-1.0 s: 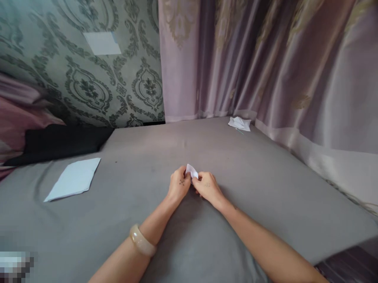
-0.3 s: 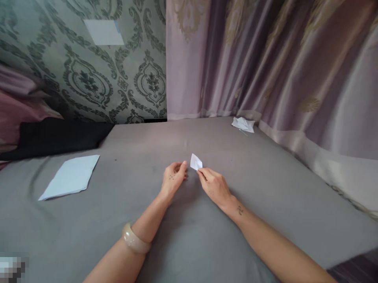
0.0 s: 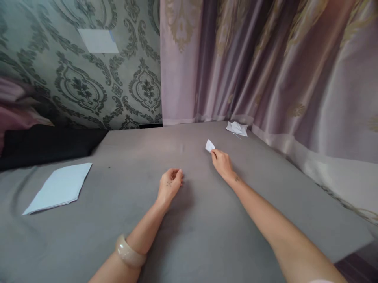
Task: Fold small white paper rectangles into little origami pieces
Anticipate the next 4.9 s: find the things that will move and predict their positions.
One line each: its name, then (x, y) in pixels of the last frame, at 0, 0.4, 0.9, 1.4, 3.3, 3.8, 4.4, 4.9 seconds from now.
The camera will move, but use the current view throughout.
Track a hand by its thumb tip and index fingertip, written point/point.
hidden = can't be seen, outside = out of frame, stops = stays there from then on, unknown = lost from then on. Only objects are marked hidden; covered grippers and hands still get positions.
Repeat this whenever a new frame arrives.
white paper rectangle: (61, 187) (61, 187) (61, 187) (61, 187) (61, 187) (64, 184) (67, 181) (94, 156)
left hand: (182, 170)/(182, 172) (181, 170)/(182, 173) (181, 171)/(182, 172) (181, 171)/(182, 172) (79, 173)/(73, 173) unknown
right hand: (213, 153)/(210, 153) (214, 152)/(213, 145) (211, 152)/(208, 148) (218, 147)/(216, 145) (207, 173)/(208, 166) stops

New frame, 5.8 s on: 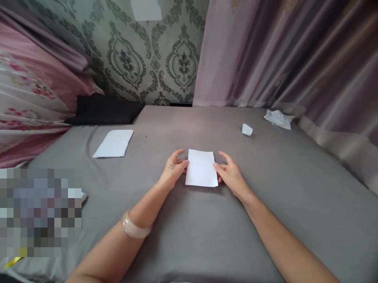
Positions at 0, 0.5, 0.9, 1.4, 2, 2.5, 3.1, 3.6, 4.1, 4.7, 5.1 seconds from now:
white paper rectangle: (201, 168) (203, 169) (203, 161) (203, 163) (202, 164) (203, 161) (202, 164) (203, 158) (203, 167) (207, 170) (206, 171)
left hand: (191, 161)/(187, 151) (185, 168)/(195, 167) (189, 172)/(196, 168) (193, 167)/(190, 172) (192, 167)/(188, 172) (202, 177)/(207, 168) (202, 174)/(202, 175) (192, 155)/(194, 159) (198, 164)/(195, 166) (193, 177)/(204, 170) (198, 178)/(200, 178)
right hand: (214, 164)/(218, 152) (217, 173)/(210, 166) (214, 170)/(211, 170) (214, 168)/(216, 176) (215, 167)/(218, 174) (206, 176)/(200, 161) (212, 165)/(209, 157) (217, 157)/(207, 158) (209, 166)/(210, 157) (213, 167)/(209, 166) (207, 180)/(206, 168)

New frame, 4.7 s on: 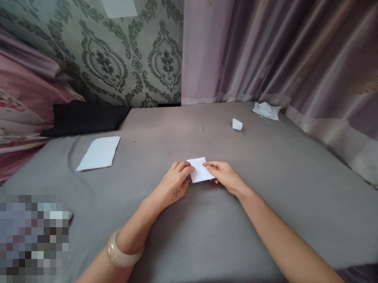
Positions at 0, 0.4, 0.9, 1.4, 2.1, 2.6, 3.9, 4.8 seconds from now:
left hand: (186, 179)/(197, 170) (191, 179)/(193, 178) (190, 177)/(190, 182) (190, 170)/(190, 176) (190, 166)/(188, 177) (190, 167)/(187, 177) (191, 169)/(194, 171) (183, 173)/(194, 169)
right hand: (205, 166)/(201, 165) (200, 181)/(199, 169) (204, 178)/(201, 180) (203, 167)/(206, 175) (203, 166)/(208, 174) (203, 166)/(208, 174) (208, 167)/(204, 165) (191, 191)/(189, 177)

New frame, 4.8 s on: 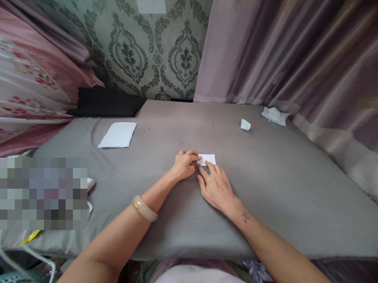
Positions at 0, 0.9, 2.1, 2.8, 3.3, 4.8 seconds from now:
white paper rectangle: (206, 160) (206, 160) (202, 150) (197, 153) stops
left hand: (192, 162)/(202, 159) (199, 163)/(201, 160) (195, 157)/(197, 157) (186, 164)/(195, 151) (192, 167)/(196, 164) (193, 160)/(191, 162)
right hand: (200, 176)/(199, 164) (210, 176)/(211, 165) (209, 159)/(207, 147) (206, 161)/(200, 162) (205, 164)/(199, 161) (203, 156)/(204, 159)

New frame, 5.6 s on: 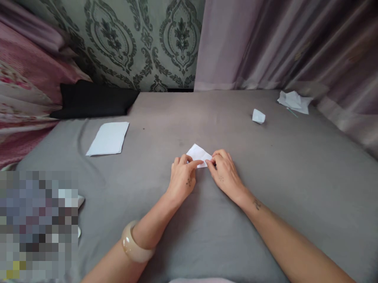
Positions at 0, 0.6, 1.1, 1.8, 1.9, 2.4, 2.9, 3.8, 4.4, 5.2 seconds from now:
left hand: (192, 167)/(203, 163) (194, 166)/(203, 162) (194, 166)/(202, 161) (186, 156)/(183, 153) (186, 158)/(181, 151) (200, 183)/(204, 170) (205, 173)/(207, 172) (204, 161)/(201, 166) (203, 161)/(197, 164) (198, 160)/(195, 163)
right hand: (208, 160)/(210, 165) (218, 164)/(208, 159) (200, 178)/(200, 166) (215, 168)/(208, 157) (214, 171)/(203, 159) (217, 172)/(203, 165) (219, 173)/(206, 172) (224, 173)/(208, 173) (221, 175)/(204, 173) (210, 170)/(208, 176)

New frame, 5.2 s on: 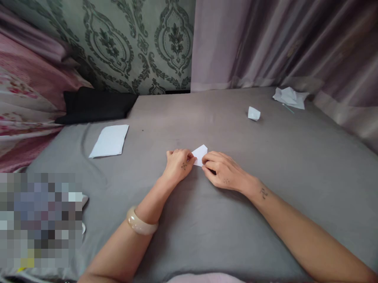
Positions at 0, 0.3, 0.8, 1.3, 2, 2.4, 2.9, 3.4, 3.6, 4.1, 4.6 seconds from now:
white paper rectangle: (200, 155) (199, 155) (199, 154) (199, 154) (195, 156) (196, 157) (197, 158) (199, 160) (195, 159) stops
left hand: (194, 158)/(192, 161) (194, 158)/(192, 162) (194, 157)/(193, 161) (193, 157)/(192, 160) (210, 181)/(203, 162) (193, 172)/(188, 162) (189, 160)/(187, 156) (194, 163)/(198, 162) (199, 174)/(202, 171) (206, 188)/(203, 174) (191, 162)/(190, 164)
right hand: (205, 167)/(204, 173) (202, 165)/(204, 170) (203, 166)/(195, 166) (204, 167)/(194, 165) (208, 167)/(196, 169) (210, 167)/(195, 166) (207, 157)/(199, 153) (205, 160)/(201, 157) (205, 163)/(195, 164) (206, 165)/(195, 166) (207, 167)/(195, 166)

